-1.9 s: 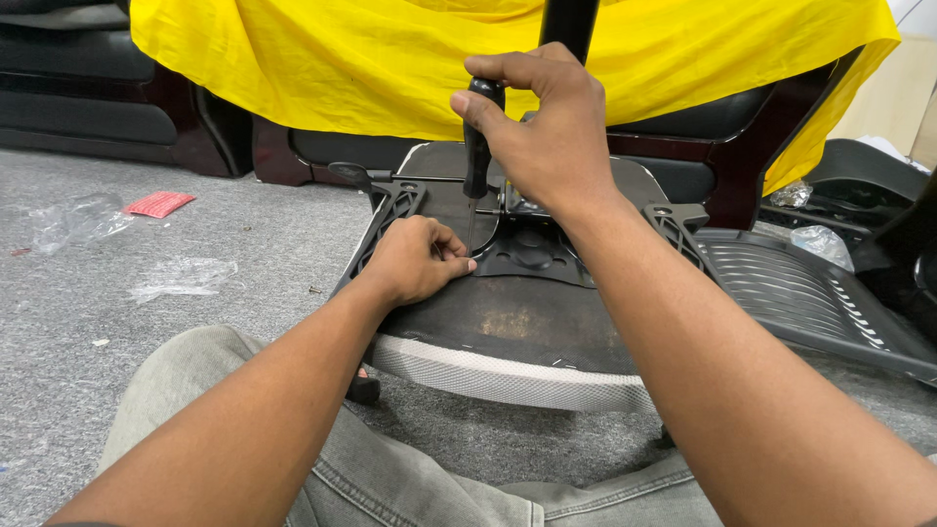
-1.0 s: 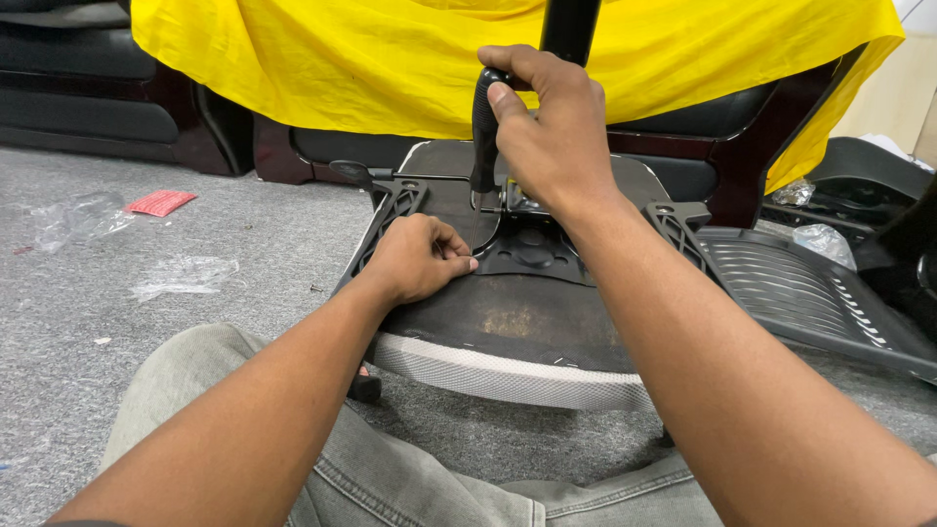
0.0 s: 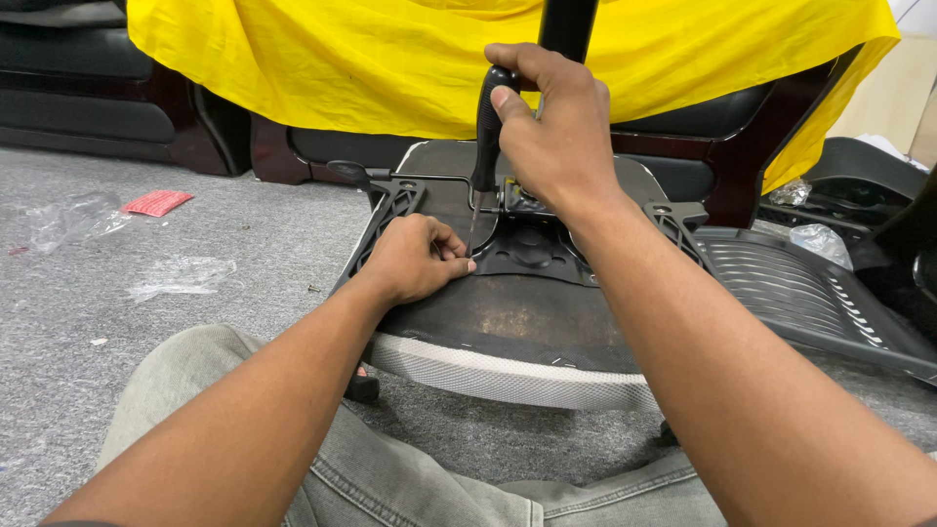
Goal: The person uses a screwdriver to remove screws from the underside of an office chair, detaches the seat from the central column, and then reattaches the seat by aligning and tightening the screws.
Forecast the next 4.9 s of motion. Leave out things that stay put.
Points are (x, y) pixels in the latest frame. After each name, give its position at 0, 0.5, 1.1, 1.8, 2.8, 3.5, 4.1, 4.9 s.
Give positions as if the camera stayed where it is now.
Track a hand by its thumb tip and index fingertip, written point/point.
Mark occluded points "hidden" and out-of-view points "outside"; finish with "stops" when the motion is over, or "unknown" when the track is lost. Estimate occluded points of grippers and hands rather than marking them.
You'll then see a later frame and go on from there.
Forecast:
right hand: (493, 89)/(491, 45) (481, 99)/(483, 53) (473, 89)/(468, 38) (480, 85)/(473, 39) (497, 82)/(480, 38) (488, 78)/(475, 38) (480, 77)/(467, 35) (473, 87)/(470, 46)

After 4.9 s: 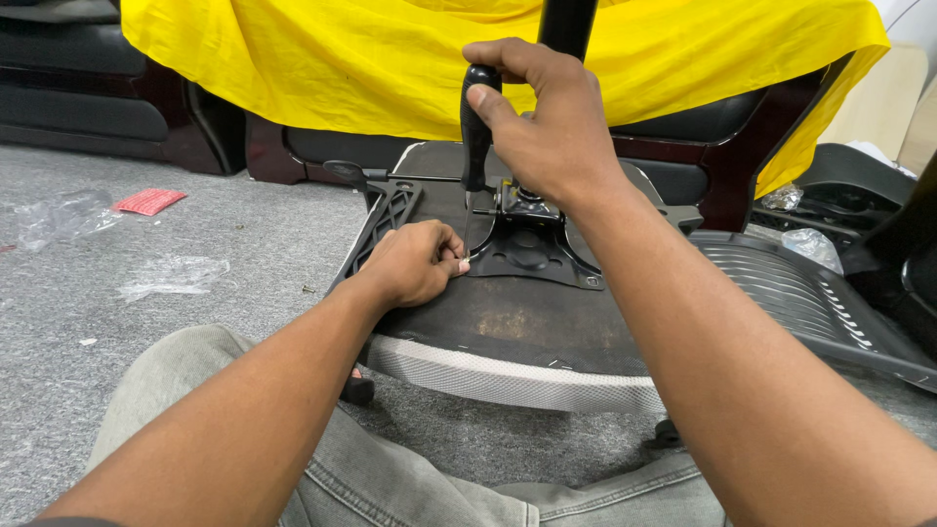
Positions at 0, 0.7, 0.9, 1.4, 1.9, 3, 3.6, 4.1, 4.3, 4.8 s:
black-handled screwdriver: (474, 158) (476, 158) (472, 160) (473, 157) (474, 156) (472, 154) (539, 153) (575, 317) (577, 346) (568, 355)
left hand: (465, 267)/(454, 263) (469, 275)/(455, 253) (466, 276)/(460, 249) (468, 268)/(452, 260) (473, 268)/(451, 263) (467, 261)/(456, 256) (464, 255)/(462, 245) (470, 252)/(466, 249) (476, 256)/(465, 262) (483, 259)/(468, 264)
right hand: (475, 93)/(473, 52) (483, 88)/(475, 41) (473, 108)/(477, 66) (478, 89)/(471, 43) (475, 92)/(469, 48) (476, 84)/(475, 36) (578, 41)/(581, 25) (541, 234)/(530, 237) (511, 268)/(510, 278) (482, 278)/(493, 290)

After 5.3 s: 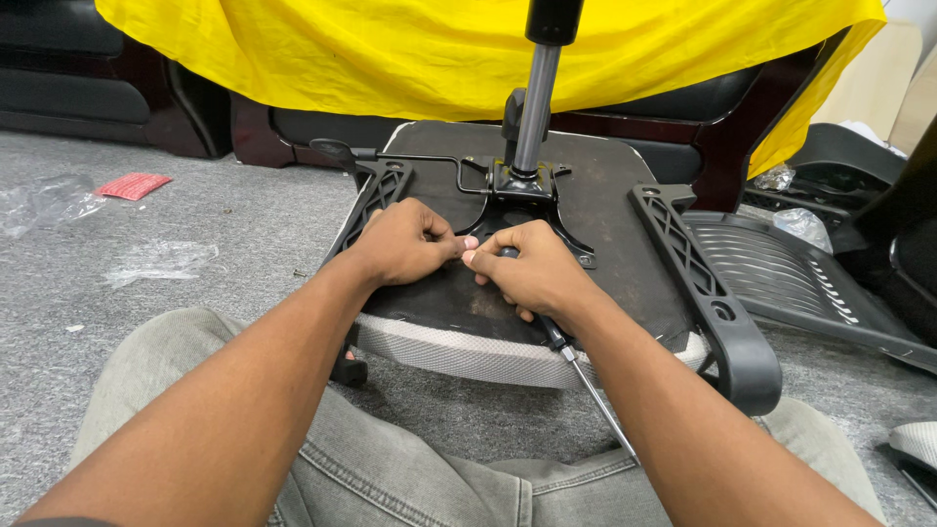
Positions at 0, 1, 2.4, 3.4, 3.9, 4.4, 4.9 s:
black-handled screwdriver: (558, 338) (589, 333) (918, 476) outside outside outside (874, 446)
small metal screw: (467, 252) (514, 238) (876, 322) (880, 521) (872, 520) hidden hidden
left hand: (473, 246)/(452, 256) (481, 237)/(462, 248) (836, 291)/(819, 290) (836, 337)/(821, 331) (853, 330)/(810, 327) (840, 269)/(795, 273) (664, 209)/(642, 212)
right hand: (464, 256)/(478, 278) (524, 246)/(530, 264) (883, 336)/(874, 349) outside outside (899, 451)/(892, 443) (800, 314)/(802, 328)

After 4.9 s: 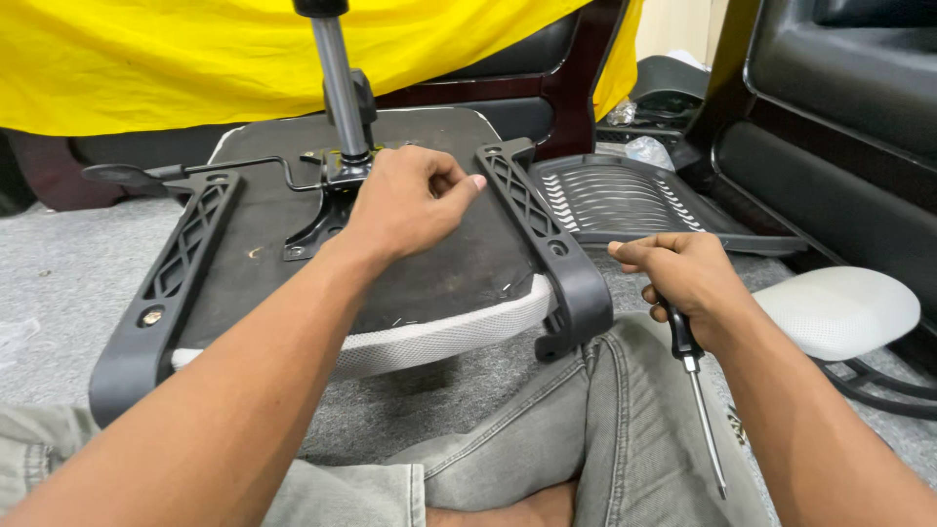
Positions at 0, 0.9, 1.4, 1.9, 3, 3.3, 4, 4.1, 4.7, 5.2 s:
black-handled screwdriver: (685, 346) (622, 375) (616, 376) (650, 325) (564, 379) (537, 404) (519, 397) (528, 386) (555, 324) (568, 295)
office chair seat with armrests and column: (344, 228) (335, 228) (348, 229) (382, 233) (388, 230) (398, 228) (398, 228) (399, 228) (365, 237) (351, 234)
left hand: (478, 183)/(463, 188) (201, 226)/(203, 272) (212, 237)/(226, 267) (245, 252)/(264, 277) (221, 207)/(243, 230) (241, 199)/(258, 226) (235, 210)/(243, 231) (230, 217)/(228, 243) (210, 253)/(217, 291) (203, 260)/(216, 305)
right hand: (614, 250)/(621, 262) (529, 314)/(564, 269) (536, 302)/(568, 238) (575, 279)/(588, 221) (515, 289)/(534, 301) (495, 292)/(517, 311) (479, 286)/(494, 306) (489, 279)/(501, 298) (504, 255)/(519, 258) (500, 237)/(518, 238)

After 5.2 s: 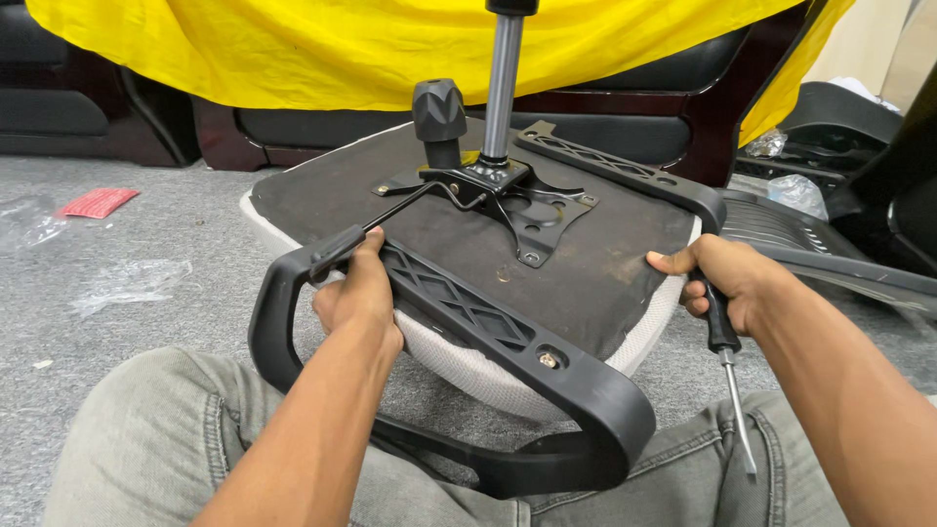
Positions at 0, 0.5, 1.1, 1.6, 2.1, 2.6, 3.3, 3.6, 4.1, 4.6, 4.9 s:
black-handled screwdriver: (722, 337) (718, 398) (762, 471) (615, 398) (643, 386) (717, 345) (786, 329) (794, 327) (779, 303) (674, 160) (605, 123)
office chair seat with armrests and column: (502, 228) (503, 236) (506, 237) (496, 235) (502, 237) (510, 227) (534, 231) (538, 229) (519, 237) (516, 240) (505, 242)
left hand: (375, 230)/(372, 271) (356, 255)/(336, 312) (282, 257)/(295, 238) (335, 211)/(254, 191) (343, 225)/(257, 194) (376, 234)/(273, 207) (431, 252)/(305, 224) (433, 253)/(313, 225) (433, 245)/(368, 196) (432, 223)/(382, 185) (433, 214)/(407, 184)
right hand: (651, 257)/(672, 262) (640, 291)/(655, 318) (586, 363)/(643, 353) (581, 457)/(590, 360) (598, 441)/(598, 355) (667, 400)/(644, 323) (755, 388)/(713, 314) (778, 370)/(735, 299) (730, 274)/(716, 215) (666, 140)/(646, 56) (605, 100)/(599, 3)

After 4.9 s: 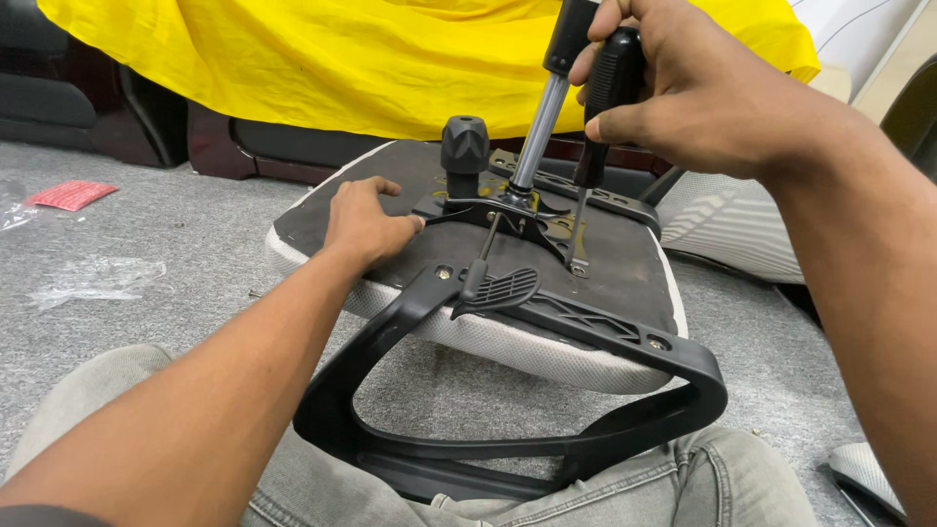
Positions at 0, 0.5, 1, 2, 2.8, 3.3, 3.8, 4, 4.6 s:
black-handled screwdriver: (594, 152) (540, 130) (503, 146) (448, 134) (433, 137) (431, 137) (423, 135) stops
left hand: (419, 225)/(394, 194) (411, 227)/(406, 199) (413, 229)/(410, 206) (408, 239)/(413, 212) (404, 240)/(415, 216) (406, 240)/(417, 217) (411, 239)/(416, 214) (412, 235)/(404, 220) (412, 231)/(404, 214)
right hand: (595, 133)/(597, 50) (561, 102)/(571, 49) (510, 118)/(531, 50) (446, 126)/(475, 28) (419, 125)/(461, 53) (410, 98)/(456, 51) (401, 97)/(439, 51) (401, 96)/(439, 47) (411, 93)/(446, 47)

